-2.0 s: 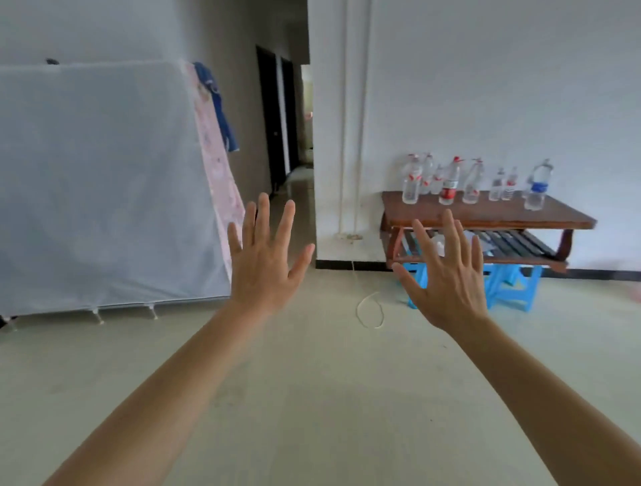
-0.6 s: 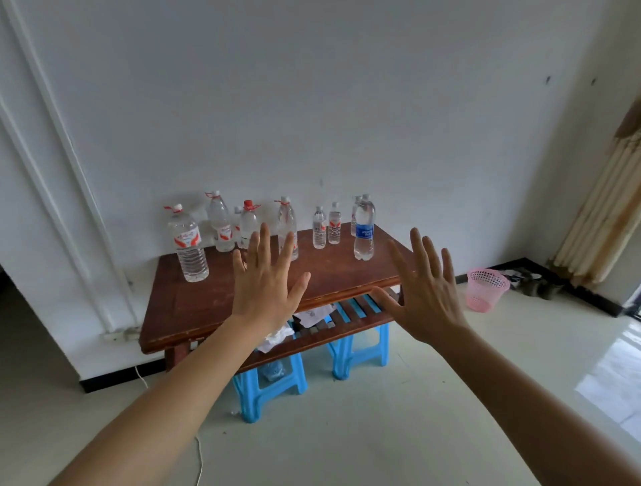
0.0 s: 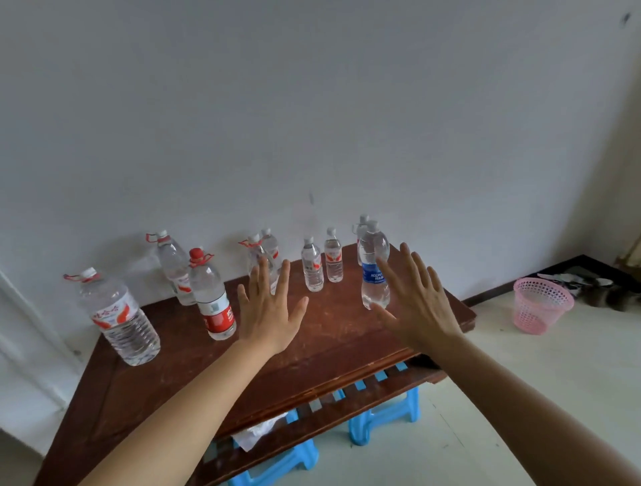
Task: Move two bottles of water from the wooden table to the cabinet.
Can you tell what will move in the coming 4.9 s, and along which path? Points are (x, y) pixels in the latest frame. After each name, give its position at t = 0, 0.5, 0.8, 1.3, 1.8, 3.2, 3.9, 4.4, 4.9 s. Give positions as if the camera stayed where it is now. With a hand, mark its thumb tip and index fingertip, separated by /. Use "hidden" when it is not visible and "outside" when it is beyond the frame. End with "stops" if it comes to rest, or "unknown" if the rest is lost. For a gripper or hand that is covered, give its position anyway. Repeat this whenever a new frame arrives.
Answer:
small water bottle with white cap: (312, 266) (312, 266) (312, 266) (312, 264) (294, 301) hidden hidden hidden hidden
small water bottle with white cap: (334, 256) (334, 256) (334, 256) (335, 256) (331, 286) hidden hidden hidden hidden
left hand: (305, 295)/(283, 258) (311, 262)/(291, 239) (319, 261)/(295, 244) (318, 265)/(302, 248) (305, 303)/(283, 285) unknown
right hand: (369, 301)/(383, 251) (328, 269)/(329, 233) (331, 267)/(342, 236) (328, 269)/(340, 249) (327, 301)/(339, 285) unknown

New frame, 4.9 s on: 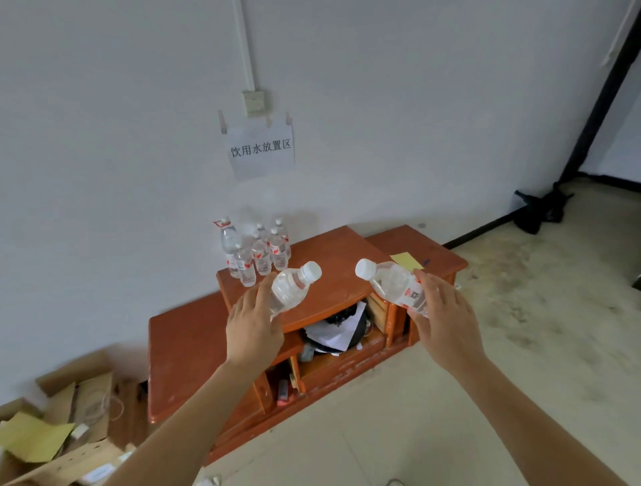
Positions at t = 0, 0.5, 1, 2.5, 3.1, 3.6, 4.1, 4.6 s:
small water bottle with white cap: (283, 292) (305, 228) (298, 227) (297, 248) (297, 248) hidden hidden hidden
small water bottle with white cap: (396, 285) (375, 210) (349, 212) (306, 237) (306, 237) hidden hidden hidden
left hand: (276, 322)/(273, 277) (315, 237)/(295, 218) (306, 229)/(289, 219) (301, 220)/(292, 216) (353, 129)/(345, 115) outside unknown
right hand: (411, 314)/(422, 275) (377, 225)/(388, 201) (344, 217)/(353, 209) (323, 219)/(327, 212) (399, 133)/(409, 115) outside unknown

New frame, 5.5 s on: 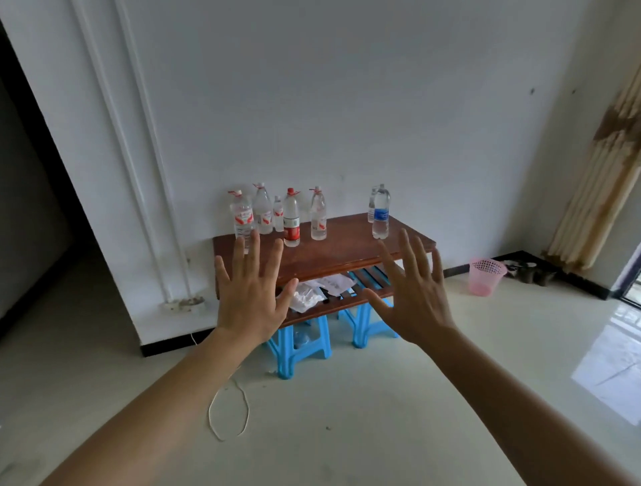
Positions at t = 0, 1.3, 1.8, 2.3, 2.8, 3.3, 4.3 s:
small water bottle with white cap: hidden (315, 205) (315, 205) (315, 205) (315, 205) (315, 205) (331, 189)
small water bottle with white cap: (372, 205) (372, 205) (372, 205) (372, 205) (372, 206) (361, 212) (348, 179)
large clear bottle with white cap and red handle: (317, 213) (317, 213) (320, 207) (341, 206) (352, 211) stops
left hand: (294, 277)/(275, 241) (340, 197)/(328, 187) (338, 188)/(328, 180) (346, 196)/(335, 190) (351, 204)/(336, 197) (323, 206)/(303, 205) (331, 197)/(328, 181)
right hand: (365, 288)/(381, 240) (367, 203)/(373, 188) (355, 177)/(361, 163) (372, 185)/(375, 176) (371, 204)/(376, 192) (364, 211)/(362, 200) (356, 177)/(349, 168)

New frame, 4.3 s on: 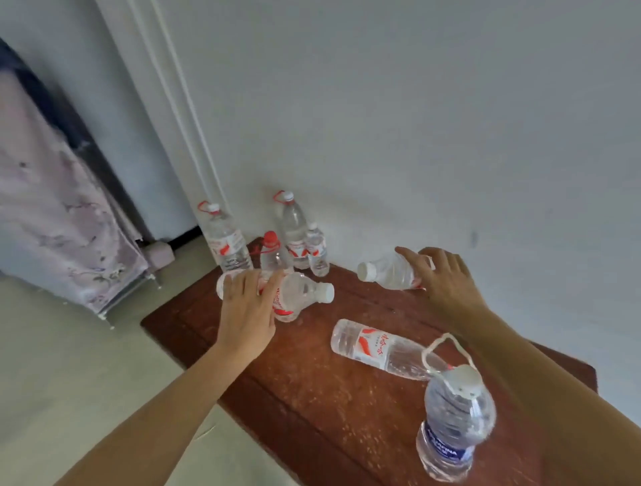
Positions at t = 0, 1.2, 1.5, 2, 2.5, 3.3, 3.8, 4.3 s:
small water bottle with white cap: (396, 272) outside hidden hidden hidden hidden hidden hidden

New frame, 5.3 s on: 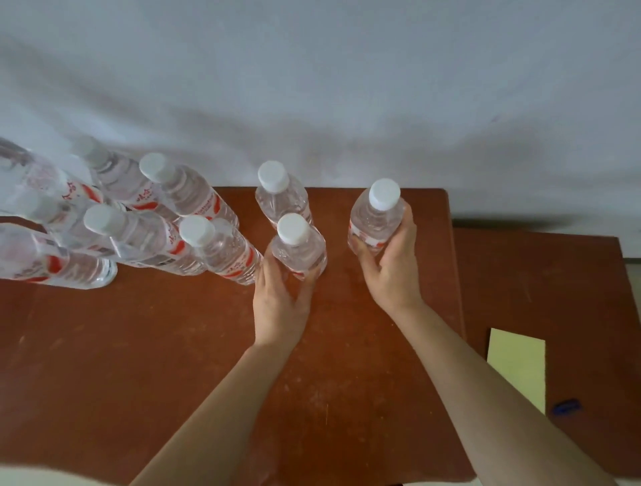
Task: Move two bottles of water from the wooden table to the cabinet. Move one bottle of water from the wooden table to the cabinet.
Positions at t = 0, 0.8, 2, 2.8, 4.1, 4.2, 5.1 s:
small water bottle with white cap: (377, 217) (400, 204) stops

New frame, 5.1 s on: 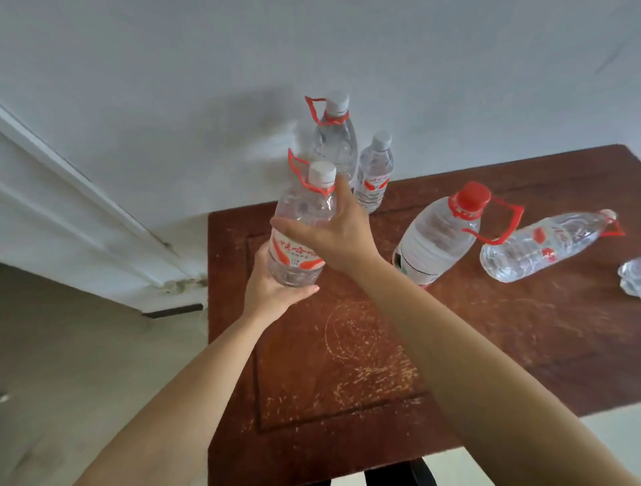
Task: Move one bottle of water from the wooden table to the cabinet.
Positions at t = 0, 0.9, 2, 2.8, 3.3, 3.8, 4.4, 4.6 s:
large water bottle with white cap and red handle: (301, 230) (309, 275) (291, 298) outside hidden hidden hidden hidden
left hand: (321, 289)/(281, 243) (305, 347)/(274, 289) (258, 352)/(235, 302) unknown
right hand: (275, 219)/(311, 182) (310, 264)/(355, 199) (334, 322)/(294, 263) unknown

